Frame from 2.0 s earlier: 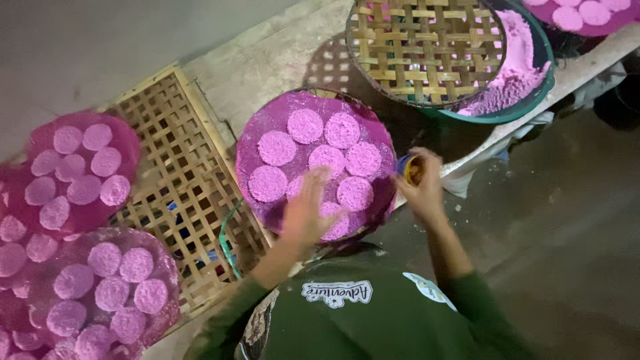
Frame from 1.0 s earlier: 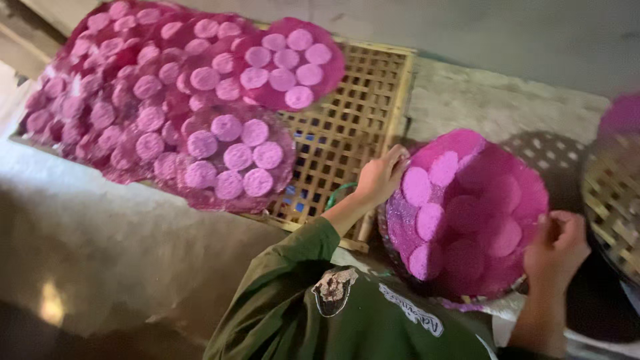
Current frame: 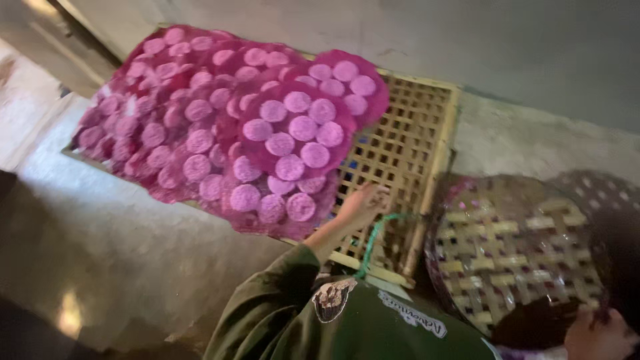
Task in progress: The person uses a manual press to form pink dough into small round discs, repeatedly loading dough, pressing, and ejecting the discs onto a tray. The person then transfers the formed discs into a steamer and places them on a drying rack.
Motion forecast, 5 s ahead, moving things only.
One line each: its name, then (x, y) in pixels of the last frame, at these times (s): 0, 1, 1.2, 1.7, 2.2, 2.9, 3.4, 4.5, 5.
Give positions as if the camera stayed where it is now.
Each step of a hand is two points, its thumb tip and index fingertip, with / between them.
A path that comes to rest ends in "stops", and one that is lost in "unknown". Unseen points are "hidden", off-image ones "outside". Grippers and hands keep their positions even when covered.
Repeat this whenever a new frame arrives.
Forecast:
pink mesh sheet with dough discs: hidden (506, 279) (506, 279) (506, 279) (506, 279) (506, 279) (506, 279) (441, 152) (363, 119)
round woven bamboo tray: (515, 260) outside outside outside stops
small blue plastic cup: hidden (440, 256) (444, 253) (437, 257) (441, 274) hidden hidden hidden hidden
small red plastic cup: hidden (580, 248) (580, 248) (566, 241) hidden hidden hidden hidden hidden
small pink plastic cup: hidden (507, 347) (507, 347) (507, 347) (489, 349) outside (627, 357) stops
left hand: (382, 199)/(385, 195) (458, 238)/(452, 209) (455, 262)/(451, 223) (434, 273)/(439, 239) (438, 292)/(444, 253) (457, 272)/(454, 235) (435, 232)/(432, 209) (378, 90)/(383, 90) (335, 163)/(336, 157)
right hand: (586, 288)/(605, 284) outside outside (555, 233)/(597, 233) (474, 351)/(498, 324) (584, 355)/outside (575, 324)/(593, 321) (527, 124)/(525, 128) (522, 244)/(536, 235)

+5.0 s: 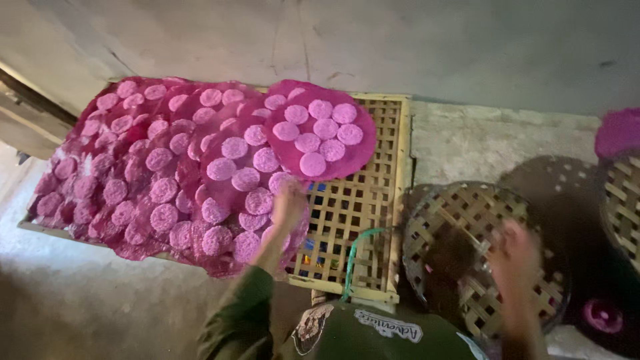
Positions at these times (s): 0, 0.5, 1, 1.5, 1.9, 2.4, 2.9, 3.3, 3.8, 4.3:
round woven bamboo tray: (485, 260) (493, 279) (506, 256) outside outside stops
small blue plastic cup: hidden hidden hidden (419, 236) (450, 283) (459, 300) hidden hidden hidden hidden
small dark maroon plastic cup: hidden hidden hidden (547, 247) (546, 229) (539, 282) (532, 340) (624, 341) (626, 321) (626, 321)
left hand: (302, 186)/(302, 179) (405, 245)/(395, 225) (404, 244)/(400, 220) (426, 256)/(418, 216) (454, 301)/(451, 263) (450, 319)/(470, 280) (478, 347)/(489, 301) (423, 264)/(415, 235) (417, 231)/(419, 209) (438, 216)/(449, 202)
right hand: (493, 233)/(504, 221) (544, 332)/(545, 329) (608, 344)/(611, 330) outside (528, 225)/(569, 209) (529, 245)/(536, 241) (521, 348)/(551, 324) (603, 332)/outside (549, 300)/(562, 291) (564, 280)/(564, 278)

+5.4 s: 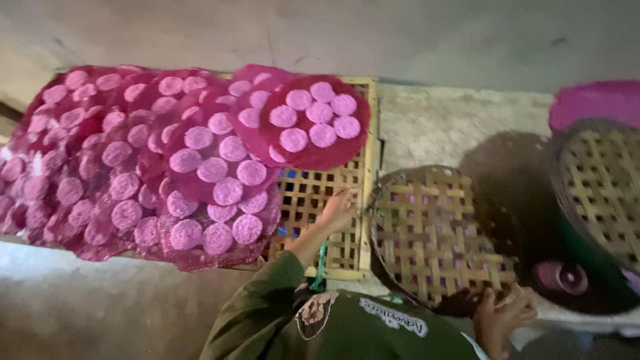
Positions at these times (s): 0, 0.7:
round woven bamboo tray: (445, 240) (507, 209)
left hand: (358, 204)/(355, 186) (394, 211)/(388, 180)
right hand: (488, 280)/(511, 276) (594, 298)/(588, 284)

